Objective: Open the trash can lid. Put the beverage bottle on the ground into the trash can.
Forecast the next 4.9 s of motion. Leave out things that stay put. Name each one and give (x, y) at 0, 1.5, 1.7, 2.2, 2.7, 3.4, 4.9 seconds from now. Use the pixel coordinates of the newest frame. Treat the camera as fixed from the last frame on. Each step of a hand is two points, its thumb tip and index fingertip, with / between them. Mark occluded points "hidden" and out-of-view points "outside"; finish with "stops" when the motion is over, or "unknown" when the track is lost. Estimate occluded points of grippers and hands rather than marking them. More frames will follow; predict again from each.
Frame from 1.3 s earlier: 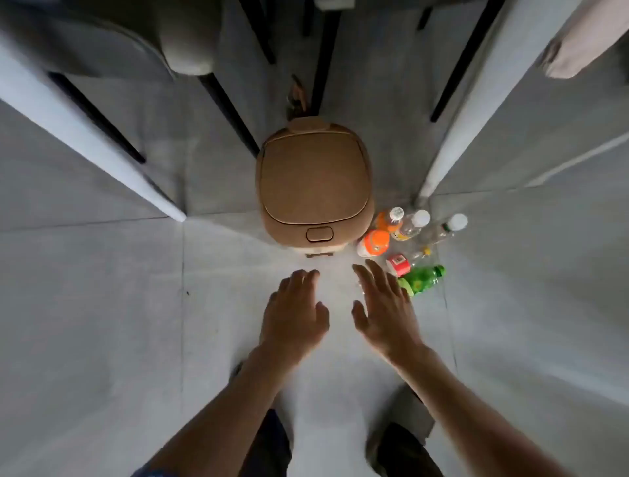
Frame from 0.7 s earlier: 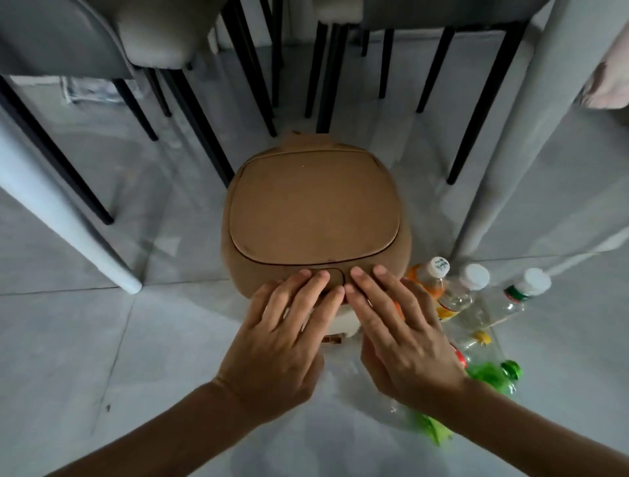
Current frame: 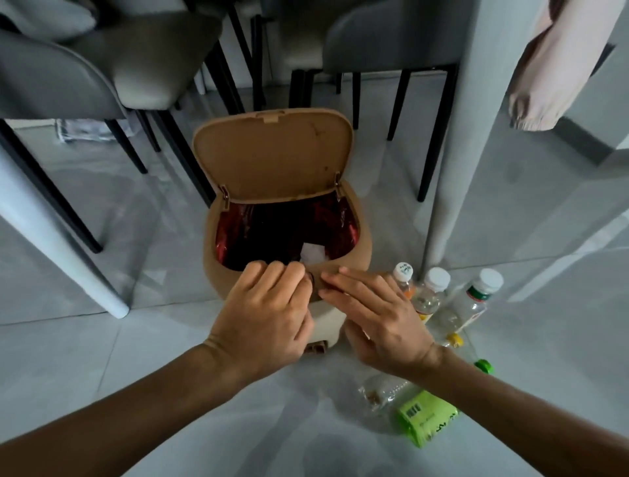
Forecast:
bottle with wide orange cap: hidden (261, 220) (250, 229) (269, 241) hidden hidden hidden
orange bottle with white cap: (399, 283) (321, 192) (297, 212) (314, 230) (317, 225) stops
clear bottle with yellow C100 label: (426, 298) (426, 298) (426, 298) (426, 298) (426, 298) (418, 200) (264, 259)
clear bottle with green neck band and white cap: (464, 306) (464, 306) (464, 306) (464, 306) (464, 306) (466, 181) (317, 250)
left hand: (300, 300)/(293, 284) (271, 204)/(276, 189) (250, 223)/(260, 201) (245, 227)/(249, 224) (457, 254)/(462, 244) (479, 153)/(459, 133) (435, 322)/(438, 310)
right hand: (352, 308)/(324, 283) (342, 150)/(359, 122) (302, 177)/(313, 157) (318, 217)/(326, 207) (481, 239)/(479, 225) (487, 148)/(508, 113) (457, 323)/(454, 322)

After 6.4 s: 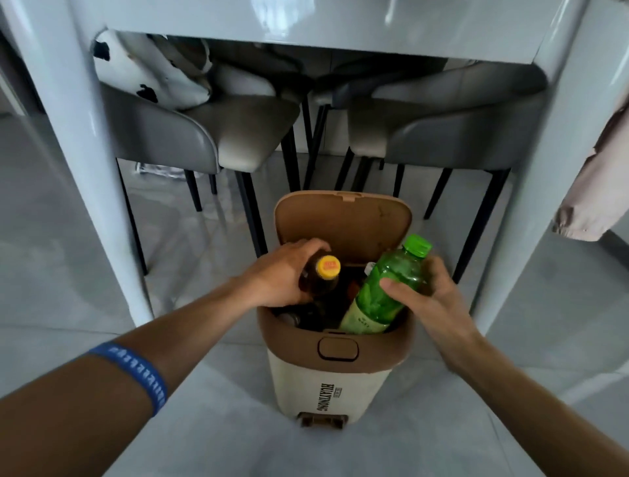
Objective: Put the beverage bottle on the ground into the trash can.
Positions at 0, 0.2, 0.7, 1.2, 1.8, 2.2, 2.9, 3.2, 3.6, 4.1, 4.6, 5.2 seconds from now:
clear bottle with yellow C100 label: (302, 314) (302, 314) (302, 314) (302, 314) (302, 314) (302, 314) (302, 314) (312, 309) (328, 302) (326, 299) (328, 301) (332, 296)
clear bottle with green neck band and white cap: (368, 324) (368, 324) (368, 324) (368, 324) (368, 324) (368, 324) (368, 324) (368, 324) (368, 324) (368, 324) (368, 324) (340, 308)
clear bottle with red label and yellow cap: (318, 277) (331, 266) (345, 275) (340, 271) (356, 275) (314, 260) (303, 255) (294, 259) (294, 264) (295, 294) (291, 280) (286, 262)
green tea bottle: (383, 290) (386, 289) (366, 300) (353, 298) (440, 324) (332, 434) (341, 455) stops
left hand: (318, 300)/(331, 250) (338, 284)/(340, 246) (329, 291)/(336, 254) (302, 274)/(319, 263) (360, 299)/(366, 262) (327, 281)/(332, 240) (317, 271)/(319, 234) (306, 263)/(308, 233) (306, 262)/(307, 238) (304, 282)/(300, 256) (304, 281)/(311, 248) (315, 314)/(334, 296)
right hand: (382, 285)/(399, 255) (385, 281)/(402, 252) (387, 279)/(399, 274) (381, 300)/(396, 285) (456, 243)/(447, 252) (330, 446)/(318, 401) (316, 286)/(306, 291) (311, 320)/(268, 311) (342, 295)/(342, 273) (340, 267)/(346, 256) (342, 264)/(349, 263) (337, 319)/(340, 309)

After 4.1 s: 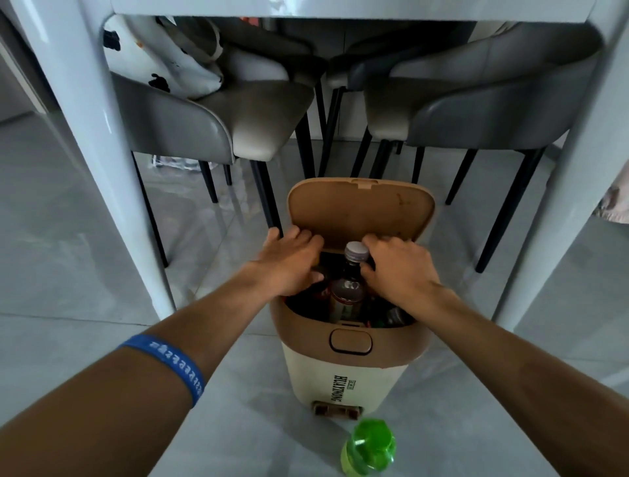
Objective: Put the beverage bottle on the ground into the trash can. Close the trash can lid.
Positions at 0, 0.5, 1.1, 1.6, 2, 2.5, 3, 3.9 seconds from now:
brown trash can lid: (361, 209) (361, 209) (361, 209) (361, 209) (361, 209) (361, 209) (361, 209) (357, 277)
clear bottle with green neck band and white cap: (391, 317) (391, 317) (364, 301) (326, 297) (328, 303) (328, 303) (328, 303) hidden
clear bottle with red label and yellow cap: (314, 285) (310, 271) (304, 253) (309, 257) (313, 260) (303, 277) (306, 275) hidden
green tea bottle: (368, 449) (368, 449) (368, 449) (362, 449) (377, 443) (401, 268) (379, 307) hidden
left hand: (323, 273)/(318, 246) (323, 273)/(330, 238) (335, 306)/(354, 288) (322, 297)/(333, 277) (324, 260)/(326, 240) (317, 273)/(316, 256) (299, 222)/(304, 218) (294, 316)/(309, 306)
right hand: (361, 257)/(366, 246) (363, 254)/(370, 253) (358, 311)/(362, 301) (341, 445)/(338, 412) (371, 404)/(366, 387) (438, 207)/(438, 202) (387, 261)/(383, 260) (398, 324)/(396, 318)

